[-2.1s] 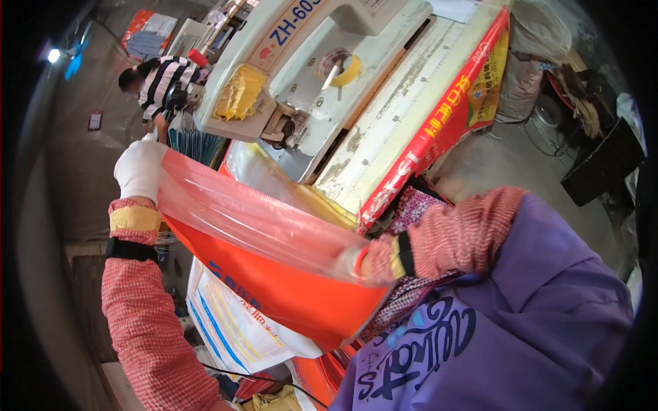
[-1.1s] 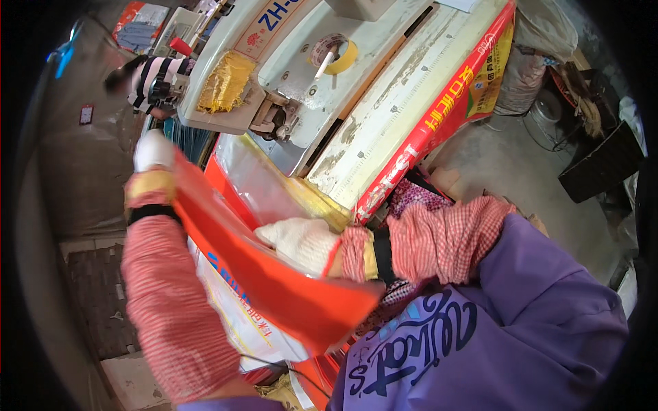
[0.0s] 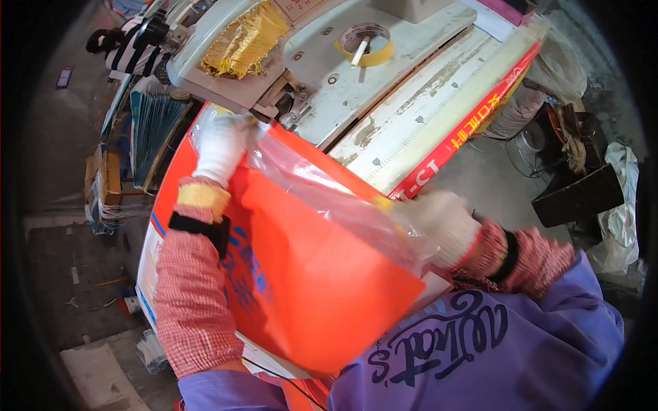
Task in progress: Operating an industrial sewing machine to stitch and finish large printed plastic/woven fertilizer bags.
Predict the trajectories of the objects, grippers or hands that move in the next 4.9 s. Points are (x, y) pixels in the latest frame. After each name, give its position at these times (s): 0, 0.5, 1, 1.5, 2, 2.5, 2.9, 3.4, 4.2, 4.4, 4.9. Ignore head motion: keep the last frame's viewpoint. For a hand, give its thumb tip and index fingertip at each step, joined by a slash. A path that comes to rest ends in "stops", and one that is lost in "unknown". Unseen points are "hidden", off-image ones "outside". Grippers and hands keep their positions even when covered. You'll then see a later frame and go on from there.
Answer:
orange and white fertilizer bag with clear liner: (283, 257) (236, 227) (233, 174) (240, 220) (194, 203) (214, 176) (203, 143) (200, 202) (188, 214) (169, 194) (136, 241)
left hand: (243, 128)/(243, 120) (194, 121)/(190, 124) (300, 251)/(282, 264) (390, 345)/(372, 337) (269, 353)/(261, 346) (233, 348)/(212, 331) (327, 287)/(308, 272) (390, 312)/(388, 295) (358, 269)/(349, 267) (297, 196)/(290, 195) (182, 338)/(175, 337)
right hand: (386, 221)/(389, 220) (287, 159)/(289, 154) (300, 158)/(290, 147) (309, 204)/(305, 182) (266, 193)/(268, 184) (268, 146)/(278, 154) (272, 140)/(285, 150) (256, 170)/(263, 170) (303, 178)/(302, 169) (285, 178)/(280, 171) (267, 194)/(246, 183)

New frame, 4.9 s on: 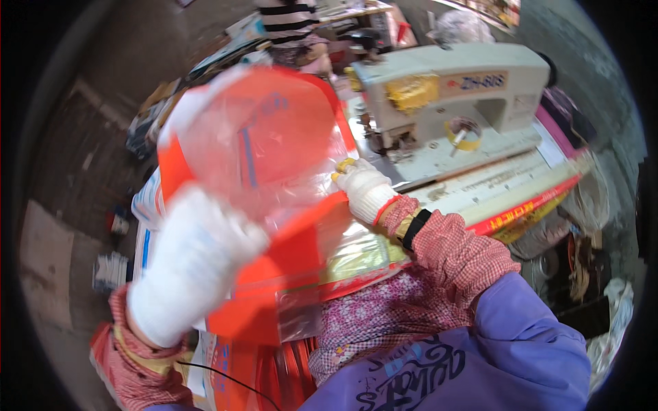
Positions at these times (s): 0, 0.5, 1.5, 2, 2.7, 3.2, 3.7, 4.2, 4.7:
orange and white fertilizer bag with clear liner: (242, 154) (223, 196) (235, 257) (224, 283) (225, 289) (194, 385) (243, 377) (243, 375) (241, 371)
left hand: (238, 246)/(237, 238) (255, 265)/(230, 207) (183, 309)/(185, 309) (245, 364)/(246, 357) (223, 361)/(224, 351) outside outside outside outside
right hand: (349, 196)/(336, 180) (334, 170)/(330, 173) (312, 398)/(290, 390) (318, 248)/(313, 239) (346, 248)/(340, 228) (246, 303)/(243, 299) (290, 316)/(274, 301) (281, 319)/(273, 298) (264, 293)/(262, 281)

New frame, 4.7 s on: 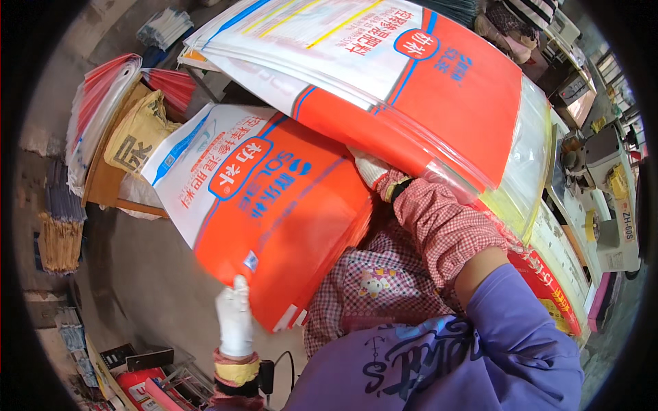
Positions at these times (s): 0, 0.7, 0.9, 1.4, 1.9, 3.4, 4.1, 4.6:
orange and white fertilizer bag with clear liner: (252, 195) (252, 193) (269, 214) stops
orange and white fertilizer bag with clear liner: (396, 57) (396, 57) (396, 57) (403, 53) (404, 53) (404, 75) (353, 110) (394, 66)
left hand: (240, 284)/(245, 306) (271, 264)/(249, 263) (372, 174)/(348, 173) (505, 139)/(495, 132) (518, 120)/(515, 117) outside (547, 132)/(554, 135) (571, 43)/(566, 36)
right hand: (352, 141)/(359, 129) (357, 173)/(361, 170) (359, 175)/(362, 172) (507, 197)/(504, 189) (512, 123)/(507, 128) (521, 96)/(511, 89) (455, 91)/(449, 76) (395, 152)/(393, 150)

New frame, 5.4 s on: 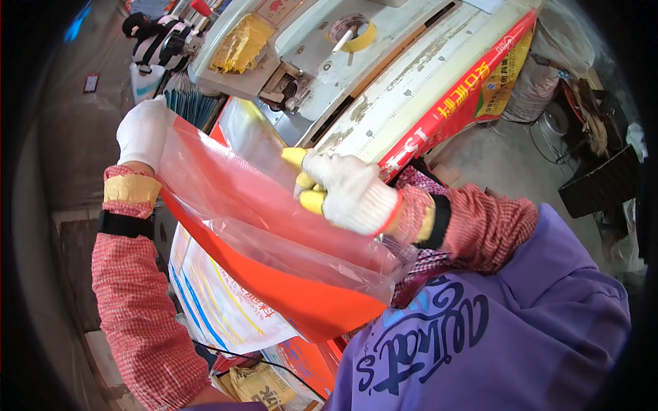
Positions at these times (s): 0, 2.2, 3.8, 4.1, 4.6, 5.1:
orange and white fertilizer bag with clear liner: (257, 262) (260, 197) (229, 177) (224, 179) (231, 148) (251, 212)
left hand: (161, 108)/(158, 110) (253, 122)/(248, 117) (335, 296)/(319, 280) (212, 311)/(205, 309) (329, 254)/(300, 235) (363, 301)/(358, 291)
right hand: (305, 202)/(293, 163) (294, 137)/(298, 128) (289, 157)/(292, 154) (295, 169)/(296, 157) (280, 169)/(283, 166) (277, 164)/(280, 165)

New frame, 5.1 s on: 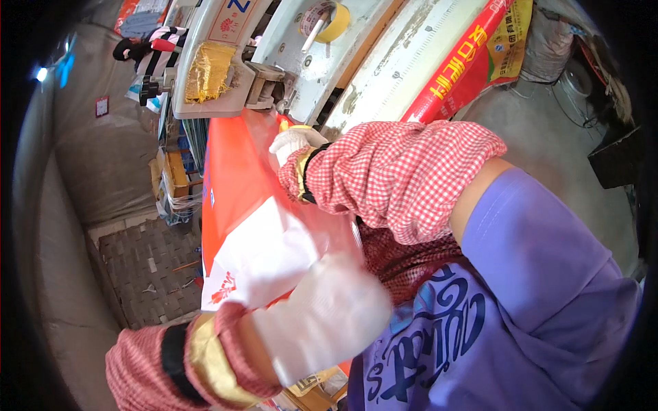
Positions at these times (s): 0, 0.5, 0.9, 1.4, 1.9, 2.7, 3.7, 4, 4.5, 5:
orange and white fertilizer bag with clear liner: (257, 221) (220, 196) (184, 163) (188, 202) (171, 219) (193, 302) (252, 337) (262, 379) (329, 354) (321, 343)
left hand: (350, 307)/(346, 297) (302, 285)/(297, 281) (267, 221)/(266, 203) (311, 196)/(305, 196) (238, 207)/(235, 205) (242, 289)/(232, 282) (313, 355)/(319, 345) (320, 393)/(318, 385) (396, 352)/(412, 351) (382, 345)/(377, 352)
right hand: (284, 163)/(288, 162) (284, 159)/(292, 160) (288, 152)/(297, 147) (303, 158)/(304, 145) (278, 159)/(257, 135) (243, 235)/(238, 232) (305, 214)/(286, 210) (298, 260)/(284, 255) (327, 269)/(328, 255) (341, 259)/(339, 255)

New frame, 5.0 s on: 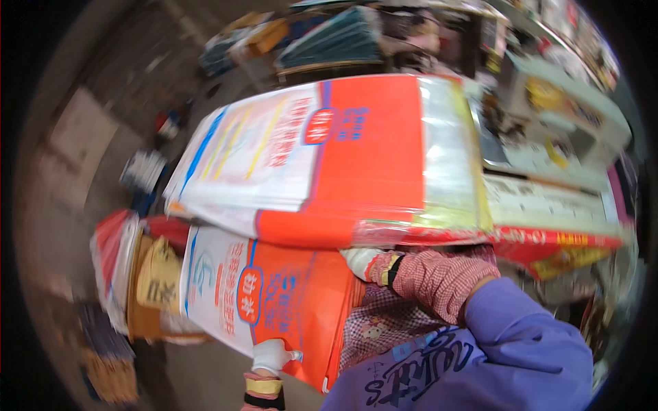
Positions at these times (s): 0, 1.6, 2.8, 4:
orange and white fertilizer bag with clear liner: (262, 298) (265, 314) stops
orange and white fertilizer bag with clear liner: (308, 149) (356, 138) (324, 175) (318, 156)
left hand: (302, 350)/(285, 352) (370, 82)/(371, 92) (340, 169)/(338, 166) (429, 1)/outside
right hand: (347, 248)/(347, 243) (431, 134)/(445, 137) (380, 165)/(381, 162) (318, 236)/(311, 232)

